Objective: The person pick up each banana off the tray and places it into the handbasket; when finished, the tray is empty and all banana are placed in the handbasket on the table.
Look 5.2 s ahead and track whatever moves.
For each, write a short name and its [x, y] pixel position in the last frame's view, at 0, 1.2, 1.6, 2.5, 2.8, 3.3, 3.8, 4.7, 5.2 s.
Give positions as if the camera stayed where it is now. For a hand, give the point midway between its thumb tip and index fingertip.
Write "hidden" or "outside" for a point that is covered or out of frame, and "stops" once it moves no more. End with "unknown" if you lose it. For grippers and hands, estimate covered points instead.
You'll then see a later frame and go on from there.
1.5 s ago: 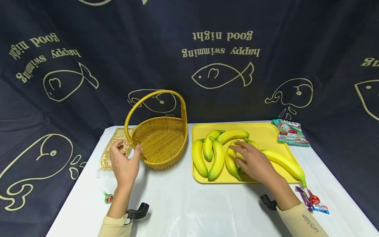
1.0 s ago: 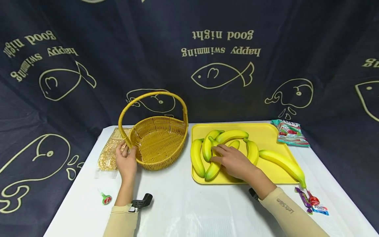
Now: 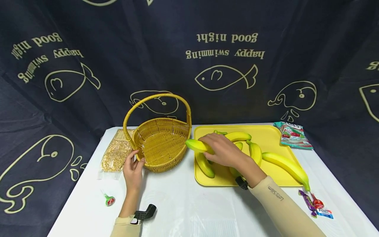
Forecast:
yellow banana: [207, 147] [164, 139] [161, 146] [162, 161] [162, 162] [166, 161] stops
yellow banana: [202, 161] [202, 161] [202, 161] [202, 161] [202, 161] [202, 161] [202, 161] [197, 164] [193, 160]
right hand: [202, 148] [161, 140] [161, 148] [165, 159] [166, 161] [164, 155] [186, 146] [200, 157] [197, 154]

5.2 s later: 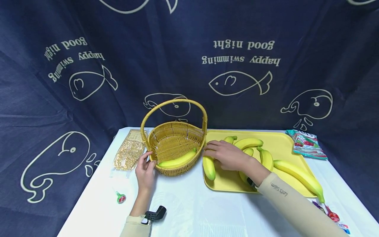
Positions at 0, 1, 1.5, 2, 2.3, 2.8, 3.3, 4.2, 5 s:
yellow banana: [208, 161] [178, 135] [172, 133] [172, 134] [171, 133] [172, 138] [171, 135] [174, 135] [174, 135]
yellow banana: [229, 140] [229, 140] [229, 140] [229, 140] [229, 140] [229, 140] [229, 140] hidden [224, 154]
right hand: [209, 157] [179, 136] [172, 133] [174, 133] [174, 132] [175, 134] [174, 133] [183, 132] [224, 145]

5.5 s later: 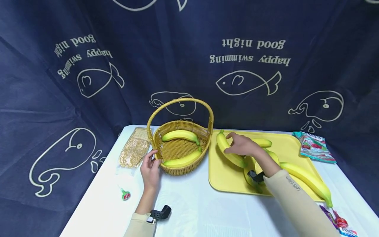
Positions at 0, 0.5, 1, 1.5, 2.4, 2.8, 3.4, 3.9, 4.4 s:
yellow banana: [228, 151] [204, 148] [183, 145] [180, 153] stops
yellow banana: [258, 142] [258, 142] [258, 142] [258, 142] [258, 142] [258, 142] [258, 142] [246, 144] [227, 139]
right hand: [226, 145] [207, 148] [187, 142] [183, 149] [182, 151] [190, 143] [241, 141] [246, 142] [225, 140]

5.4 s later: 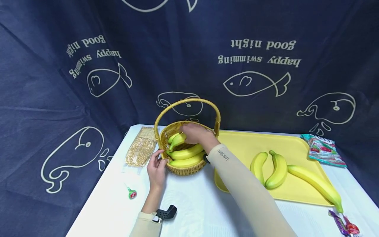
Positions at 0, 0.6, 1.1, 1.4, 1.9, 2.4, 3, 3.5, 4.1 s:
yellow banana: [256, 168] [256, 168] [256, 168] [256, 168] [256, 168] [256, 168] [250, 175] [238, 166] [207, 148]
right hand: [183, 137] [185, 142] [183, 142] [192, 136] [223, 143] [248, 159] [243, 162] [231, 156] [200, 137]

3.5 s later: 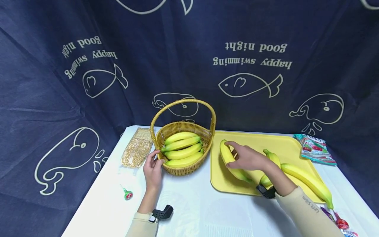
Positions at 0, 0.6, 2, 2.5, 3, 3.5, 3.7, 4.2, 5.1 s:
yellow banana: [232, 163] [203, 146] [170, 152] [168, 153] stops
right hand: [227, 155] [196, 137] [167, 142] [163, 143] [166, 141] [169, 138] [174, 137] [198, 141] [265, 153]

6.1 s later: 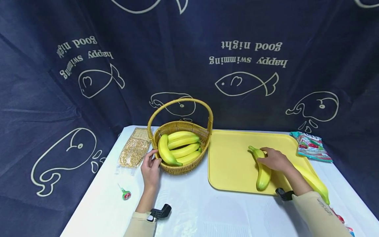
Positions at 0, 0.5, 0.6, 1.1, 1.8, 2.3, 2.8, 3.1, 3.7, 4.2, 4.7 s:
yellow banana: [264, 168] [241, 156] [237, 155] [212, 140] [196, 132] [188, 125] [184, 129] [185, 129] [189, 129] stops
right hand: [260, 156] [237, 144] [231, 142] [206, 127] [188, 121] [180, 123] [181, 126] [185, 127] [193, 125] [223, 141] [287, 160]

